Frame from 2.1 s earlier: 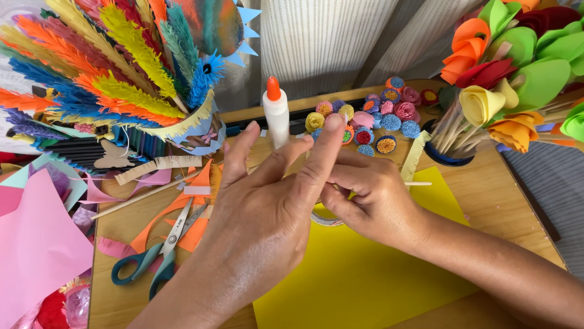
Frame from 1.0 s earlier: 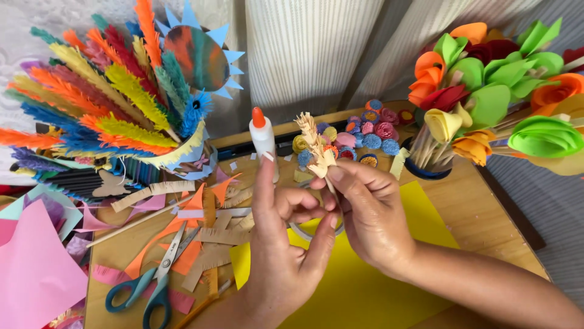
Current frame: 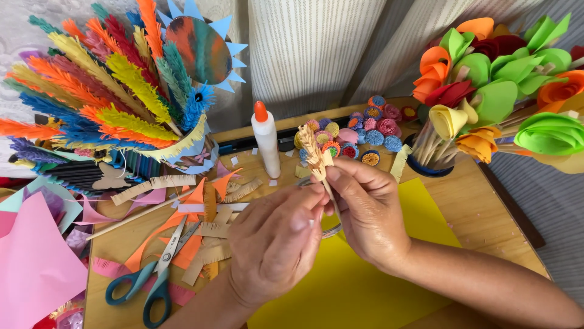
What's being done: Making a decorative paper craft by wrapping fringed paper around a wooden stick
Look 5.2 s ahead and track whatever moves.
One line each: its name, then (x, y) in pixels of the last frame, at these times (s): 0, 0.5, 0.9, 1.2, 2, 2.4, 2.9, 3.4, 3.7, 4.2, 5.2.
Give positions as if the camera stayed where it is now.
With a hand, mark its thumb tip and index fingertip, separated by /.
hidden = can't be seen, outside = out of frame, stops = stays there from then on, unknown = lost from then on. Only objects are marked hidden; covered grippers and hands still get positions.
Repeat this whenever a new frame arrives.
wooden stick wrapped with beige fringed paper: (321, 175) (319, 173) (311, 160) (321, 162) (336, 150) (339, 149) (337, 152) (337, 151) (341, 150) stops
small white piece of tape: hidden hidden hidden (283, 149) (294, 157) (287, 152) (281, 146) (279, 138) (277, 137) (275, 135) (271, 135)
left hand: (317, 207)/(303, 216) (304, 200)/(311, 187) (304, 200)/(312, 176) (301, 200)/(279, 149) (321, 221)/(290, 162) (311, 219)/(285, 160) (298, 210)/(279, 152) (304, 200)/(275, 146) (305, 200)/(275, 143) (306, 200)/(275, 141) (303, 196)/(272, 141)
right hand: (332, 170)/(320, 184) (326, 176)/(324, 167) (324, 181)/(318, 170) (329, 170)/(327, 152) (340, 164)/(346, 148) (380, 134)/(356, 143) (355, 142)/(358, 124) (353, 166)/(337, 132) (386, 134)/(339, 139) (354, 148)/(349, 135) (364, 143)/(345, 137)

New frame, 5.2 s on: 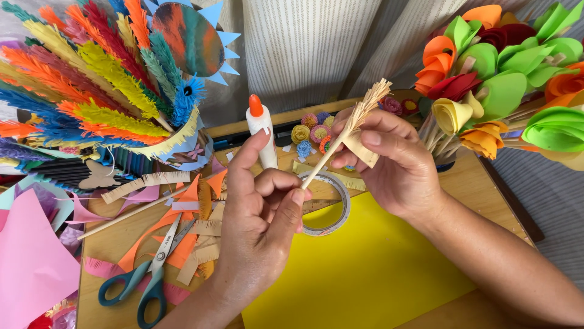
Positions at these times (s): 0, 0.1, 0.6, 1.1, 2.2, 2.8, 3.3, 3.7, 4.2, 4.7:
wooden stick wrapped with beige fringed paper: (339, 142) (341, 142) (342, 144) (340, 143) (353, 157) (354, 154) (351, 155) (360, 150) (359, 150) (359, 146)
small white piece of tape: (266, 131) (268, 131) (268, 132) (262, 131) (277, 134) (276, 139) (277, 143) (281, 145) (276, 142) (286, 144)
left hand: (301, 194)/(267, 136) (303, 195)/(269, 138) (304, 196)/(268, 139) (299, 192)/(260, 136) (311, 206)/(279, 146) (315, 210)/(274, 147) (316, 208)/(274, 151) (320, 211)/(283, 156) (321, 207)/(279, 151) (317, 207)/(287, 154)
right hand: (364, 138)/(344, 132) (359, 142)/(345, 133) (352, 144)/(355, 139) (352, 143)/(349, 141) (366, 155)/(352, 149) (358, 159)/(351, 155) (352, 161)/(347, 152) (370, 149)/(353, 136) (364, 155)/(352, 146) (365, 145)/(350, 131)

